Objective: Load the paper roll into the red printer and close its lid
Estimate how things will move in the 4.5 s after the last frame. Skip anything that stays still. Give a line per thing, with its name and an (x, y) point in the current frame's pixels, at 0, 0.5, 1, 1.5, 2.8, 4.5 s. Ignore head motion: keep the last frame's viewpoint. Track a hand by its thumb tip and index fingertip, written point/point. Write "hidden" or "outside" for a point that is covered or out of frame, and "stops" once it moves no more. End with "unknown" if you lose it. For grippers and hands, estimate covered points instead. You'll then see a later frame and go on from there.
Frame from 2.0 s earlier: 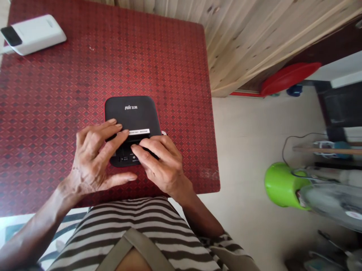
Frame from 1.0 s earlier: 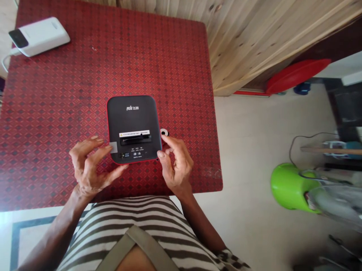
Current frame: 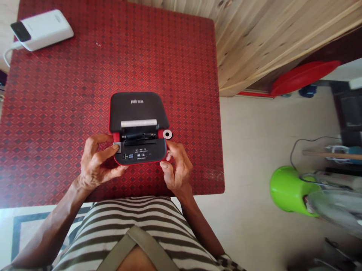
black paper roll with white core: hidden (133, 126) (131, 123) (153, 120) (169, 113) (169, 113)
black paper roll with white core: (167, 135) hidden hidden hidden (183, 132) (136, 125)
right hand: (161, 161)/(157, 143) (137, 118)/(125, 117) (133, 112)/(122, 111) (146, 126)/(144, 118) (174, 140)/(170, 129) (134, 140)/(127, 140)

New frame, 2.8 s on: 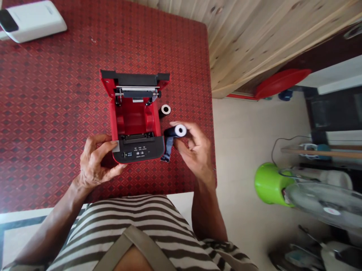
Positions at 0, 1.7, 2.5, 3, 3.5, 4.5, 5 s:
black paper roll with white core: (179, 131) (135, 123) stops
right hand: (171, 139)/(167, 128) (133, 139)/(124, 139) (144, 147)/(135, 144) (153, 151)/(147, 139) (140, 158)/(154, 137) (138, 156)/(152, 136) (158, 146)/(160, 128)

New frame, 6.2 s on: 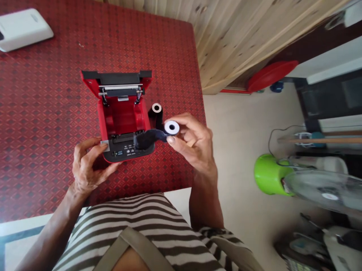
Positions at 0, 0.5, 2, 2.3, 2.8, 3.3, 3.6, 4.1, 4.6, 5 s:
black paper roll with white core: (156, 111) (156, 111) (121, 123) stops
black paper roll with white core: (171, 129) (156, 138) hidden hidden hidden hidden hidden hidden (158, 138) (158, 138)
left hand: (120, 159)/(104, 144) (117, 157)/(105, 146) (121, 159)/(109, 145) (121, 160)/(109, 146) (124, 165)/(107, 147) (122, 134)/(86, 57) (132, 166)/(117, 118) (130, 158)/(122, 129) (119, 159)/(105, 147) (116, 158)/(106, 148)
right hand: (160, 138)/(161, 128) (152, 144)/(150, 134) (127, 118)/(118, 125) (127, 115)/(121, 124) (132, 141)/(117, 146) (135, 139)/(124, 145) (135, 141)/(126, 144) (135, 141)/(126, 144) (159, 124)/(155, 126) (157, 124)/(153, 125)

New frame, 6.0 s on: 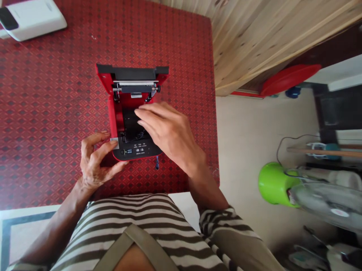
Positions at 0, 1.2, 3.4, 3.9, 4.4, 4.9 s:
black paper roll with white core: (132, 123) (189, 96) (173, 107) stops
black paper roll with white core: (166, 138) (166, 138) (131, 123) (134, 122) stops
left hand: (126, 158)/(115, 143) (126, 155)/(115, 140) (126, 157)/(117, 140) (114, 146)/(92, 106) (129, 138)/(123, 89) (136, 158)/(133, 126)
right hand: (142, 118)/(131, 117) (180, 102)/(182, 96) (128, 117)/(128, 123) (132, 139)/(128, 143) (141, 141)/(128, 145) (145, 143)/(129, 144)

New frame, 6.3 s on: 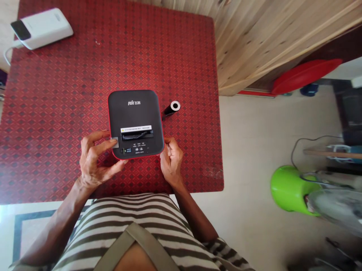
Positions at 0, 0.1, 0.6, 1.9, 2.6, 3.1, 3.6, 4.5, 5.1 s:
red and black printer: (136, 124) (136, 124) (136, 122) (135, 118) (130, 117) (130, 117) (134, 118) stops
black paper roll with white core: (173, 108) (173, 108) (173, 108) (173, 108) (173, 108) (173, 108) (180, 103) (149, 115) (134, 121)
black paper roll with white core: (134, 122) (134, 122) (134, 122) (131, 116) (171, 137) stops
left hand: (126, 157)/(114, 140) (127, 157)/(115, 140) (126, 156)/(116, 141) (129, 156)/(115, 137) (128, 155)/(115, 136) (127, 155)/(114, 136) (130, 157)/(115, 135) (131, 157)/(116, 135) (112, 104)/(93, 46)
right hand: (159, 142)/(156, 145) (159, 142)/(157, 145) (160, 137)/(155, 139) (132, 115)/(122, 115) (165, 141)/(168, 133) (182, 117)/(185, 108) (168, 117)/(164, 96) unknown

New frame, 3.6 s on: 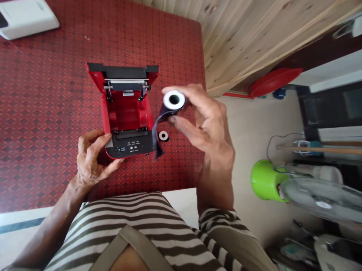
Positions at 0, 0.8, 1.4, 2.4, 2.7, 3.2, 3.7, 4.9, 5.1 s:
black paper roll with white core: (174, 102) (143, 114) (128, 120) (128, 120) (128, 120) (128, 120) (128, 120) (183, 97) (168, 106)
left hand: (124, 157)/(108, 134) (124, 157)/(109, 135) (106, 101)/(84, 41) (129, 156)/(123, 130) (127, 155)/(115, 132) (117, 155)/(108, 143) (122, 158)/(109, 140) (123, 156)/(110, 137) (123, 156)/(109, 136)

